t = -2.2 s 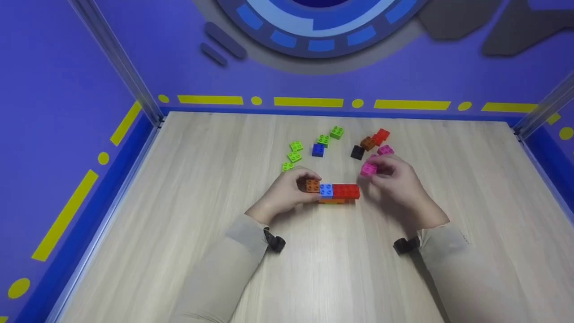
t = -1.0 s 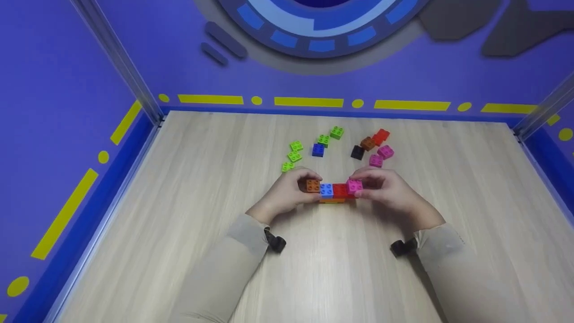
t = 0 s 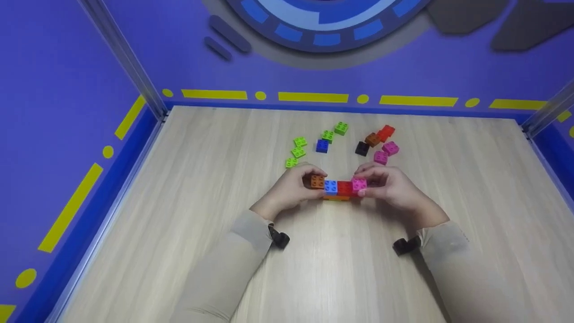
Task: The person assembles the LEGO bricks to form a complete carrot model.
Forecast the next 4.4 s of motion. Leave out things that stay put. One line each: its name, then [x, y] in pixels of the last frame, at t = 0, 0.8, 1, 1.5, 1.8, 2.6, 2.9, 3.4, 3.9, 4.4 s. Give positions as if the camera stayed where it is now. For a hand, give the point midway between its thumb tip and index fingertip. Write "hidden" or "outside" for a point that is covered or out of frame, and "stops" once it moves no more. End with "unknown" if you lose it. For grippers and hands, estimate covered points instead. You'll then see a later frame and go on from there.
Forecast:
dark blue LEGO brick: [322, 145] [322, 145] [322, 146] [322, 148] [321, 150] [332, 153] [333, 159] [332, 169] [332, 182] [333, 183]
left hand: [329, 187] [327, 151] [326, 148] [325, 152] [323, 154] [333, 157] [334, 163] [336, 173] [335, 187] [337, 187]

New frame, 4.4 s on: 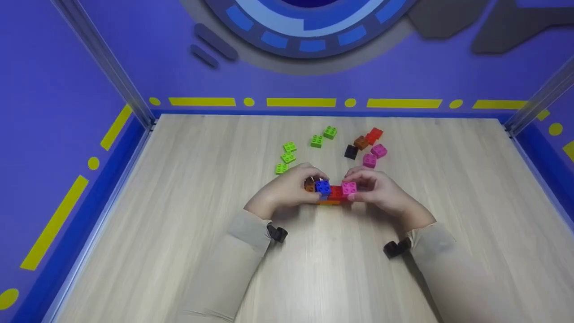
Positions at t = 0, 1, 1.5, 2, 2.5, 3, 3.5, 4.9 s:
pink square LEGO brick: [370, 161] [370, 161] [370, 161] [370, 161] [369, 160] [367, 167] [363, 166] [335, 185]
right hand: [348, 193] [349, 193] [349, 193] [366, 167] [381, 161] [374, 172] [366, 167] [339, 188]

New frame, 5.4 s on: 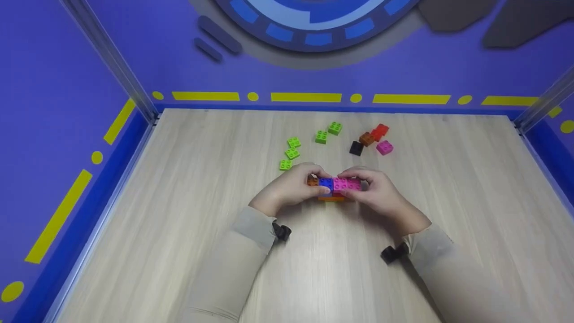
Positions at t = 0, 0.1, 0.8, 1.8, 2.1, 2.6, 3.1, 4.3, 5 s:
lime green LEGO brick: [321, 136] [321, 136] [321, 136] [321, 136] [321, 136] [321, 136] [321, 138] [318, 159] [319, 179]
left hand: [333, 189] [333, 189] [333, 189] [324, 148] [322, 137] [325, 138] [323, 142] [324, 162] [323, 183]

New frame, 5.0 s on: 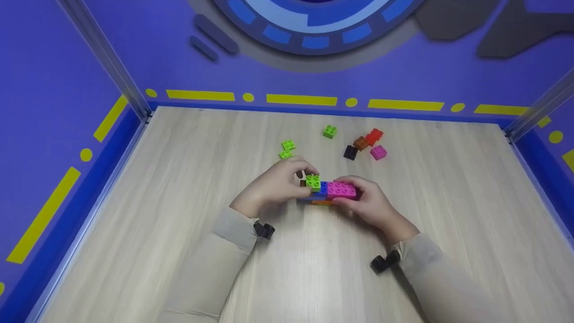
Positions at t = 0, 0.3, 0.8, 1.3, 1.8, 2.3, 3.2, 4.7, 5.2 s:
pink square LEGO brick: [378, 153] [378, 153] [378, 153] [378, 153] [378, 153] [378, 153] [377, 151] [351, 175] [343, 183]
right hand: [336, 193] [336, 193] [337, 194] [336, 194] [337, 191] [382, 157] [381, 154] [356, 178] [348, 185]

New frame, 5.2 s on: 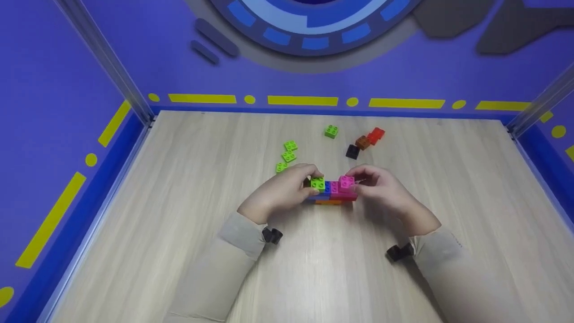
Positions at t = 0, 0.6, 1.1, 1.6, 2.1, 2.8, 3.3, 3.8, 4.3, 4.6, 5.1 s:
left hand: [323, 188] [324, 188] [324, 187] [324, 188] [324, 188] [329, 189] [330, 159] [336, 160] [342, 152] [349, 150] [354, 154]

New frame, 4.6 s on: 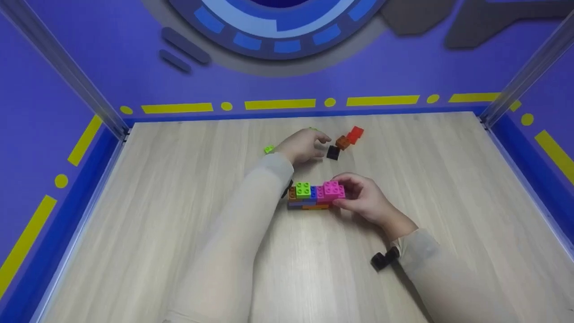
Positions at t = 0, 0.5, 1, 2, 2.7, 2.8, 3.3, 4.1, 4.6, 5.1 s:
black LEGO brick: [333, 153] [334, 152] [330, 146] [310, 165] [317, 177] [317, 179] [317, 187] stops
left hand: [330, 151] [335, 154] [332, 151] [313, 169] [319, 181] [319, 184] [320, 191] stops

